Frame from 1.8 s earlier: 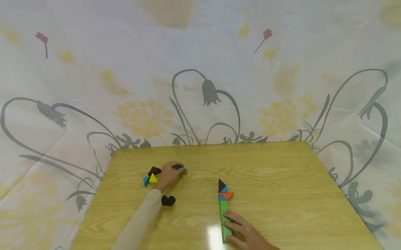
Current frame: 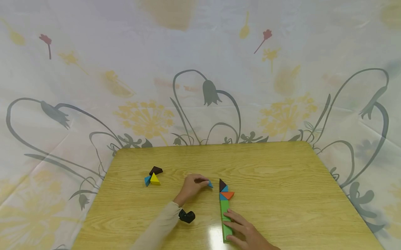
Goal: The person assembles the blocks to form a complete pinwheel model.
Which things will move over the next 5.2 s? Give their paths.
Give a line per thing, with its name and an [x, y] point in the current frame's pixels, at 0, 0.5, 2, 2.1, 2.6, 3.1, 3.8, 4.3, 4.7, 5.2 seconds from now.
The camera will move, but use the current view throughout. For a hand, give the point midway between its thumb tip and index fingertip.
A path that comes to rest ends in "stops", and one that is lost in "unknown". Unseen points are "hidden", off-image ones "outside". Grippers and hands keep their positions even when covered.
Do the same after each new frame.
small blue triangle block: [211, 184] [215, 187] stops
left hand: [211, 180] [216, 183] [219, 182] [218, 182] [219, 182] [223, 180] [225, 184] stops

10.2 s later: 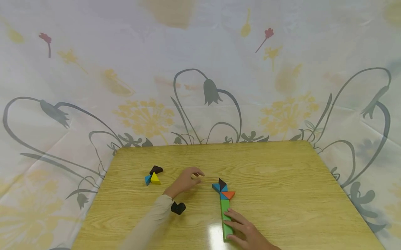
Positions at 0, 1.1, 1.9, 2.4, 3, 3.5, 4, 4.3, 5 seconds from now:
dark brown triangle block: [157, 169] [157, 169] [159, 167] [170, 163] [178, 163] [186, 167] [194, 174] [197, 179] [203, 186]
left hand: [205, 178] [166, 166] [165, 165] [172, 164] [181, 164] [187, 168] [195, 174] [198, 178] [204, 185]

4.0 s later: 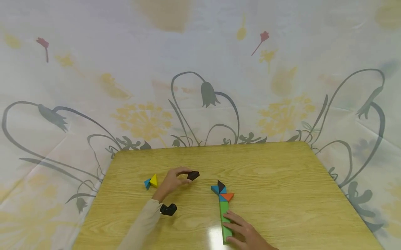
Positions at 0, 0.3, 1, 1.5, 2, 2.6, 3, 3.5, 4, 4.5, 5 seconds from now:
dark brown triangle block: [192, 176] [196, 180] [202, 188] [206, 191] [208, 193] [211, 193] stops
left hand: [194, 176] [197, 180] [203, 187] [208, 190] [209, 192] [211, 192] [212, 191] [212, 191] [211, 190] [199, 184] [179, 178]

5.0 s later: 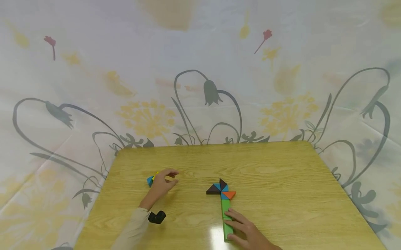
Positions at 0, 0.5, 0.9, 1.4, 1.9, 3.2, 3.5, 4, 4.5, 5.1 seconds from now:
small blue triangle block: [150, 181] [150, 181] [150, 181] [150, 181] [148, 183] [166, 185] [172, 187] [184, 192] [196, 195] [207, 199]
left hand: [181, 176] [160, 175] [155, 178] [155, 180] [151, 182] [170, 183] [176, 185] [189, 190] [199, 194] [211, 198]

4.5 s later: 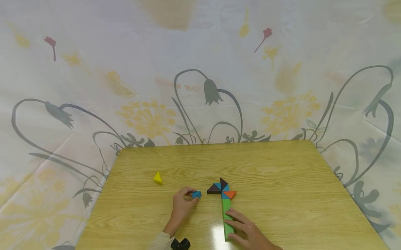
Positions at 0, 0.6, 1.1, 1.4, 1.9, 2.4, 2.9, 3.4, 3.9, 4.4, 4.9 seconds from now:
small blue triangle block: [196, 194] [207, 199] [213, 199] [214, 197] [218, 195] stops
left hand: [200, 193] [211, 198] [216, 198] [217, 197] [218, 196] [219, 196] [218, 195] [217, 184] [220, 186] [219, 185] [198, 174]

